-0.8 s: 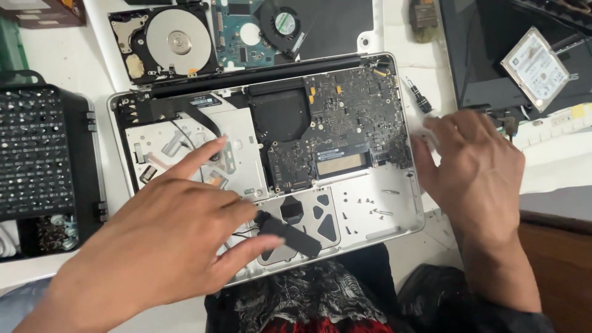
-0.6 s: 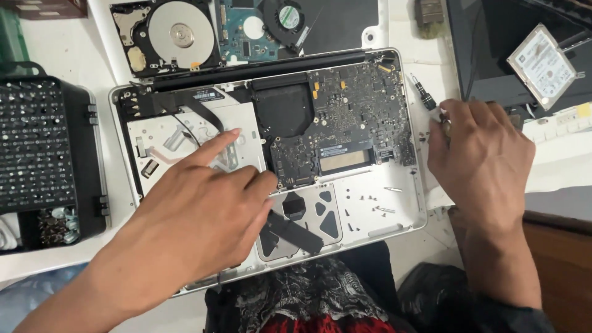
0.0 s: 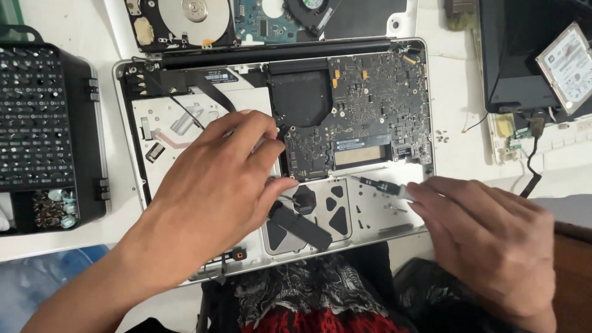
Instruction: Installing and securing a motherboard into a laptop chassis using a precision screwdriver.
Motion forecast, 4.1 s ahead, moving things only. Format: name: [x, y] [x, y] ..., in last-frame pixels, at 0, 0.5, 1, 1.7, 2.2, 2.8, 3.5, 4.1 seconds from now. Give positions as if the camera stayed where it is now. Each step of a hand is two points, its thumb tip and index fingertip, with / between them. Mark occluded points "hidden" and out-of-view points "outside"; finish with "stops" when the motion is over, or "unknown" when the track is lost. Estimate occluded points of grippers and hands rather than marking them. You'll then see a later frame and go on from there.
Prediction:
black and silver precision screwdriver: [393, 189] [372, 185] [363, 186] [377, 183] [366, 187] [354, 183] [355, 184] [382, 178]
left hand: [296, 189]/[277, 148] [297, 187]/[286, 146] [295, 186]/[286, 148] [295, 188]/[292, 145] [279, 182]/[292, 155] [255, 177]/[289, 159] [263, 177]/[286, 163] [260, 176]/[288, 164]
right hand: [410, 201]/[406, 195] [392, 193]/[384, 190] [386, 194]/[374, 193] [396, 188]/[393, 188] [388, 188]/[382, 195] [381, 188]/[366, 187] [375, 184]/[371, 191] [409, 182]/[403, 187]

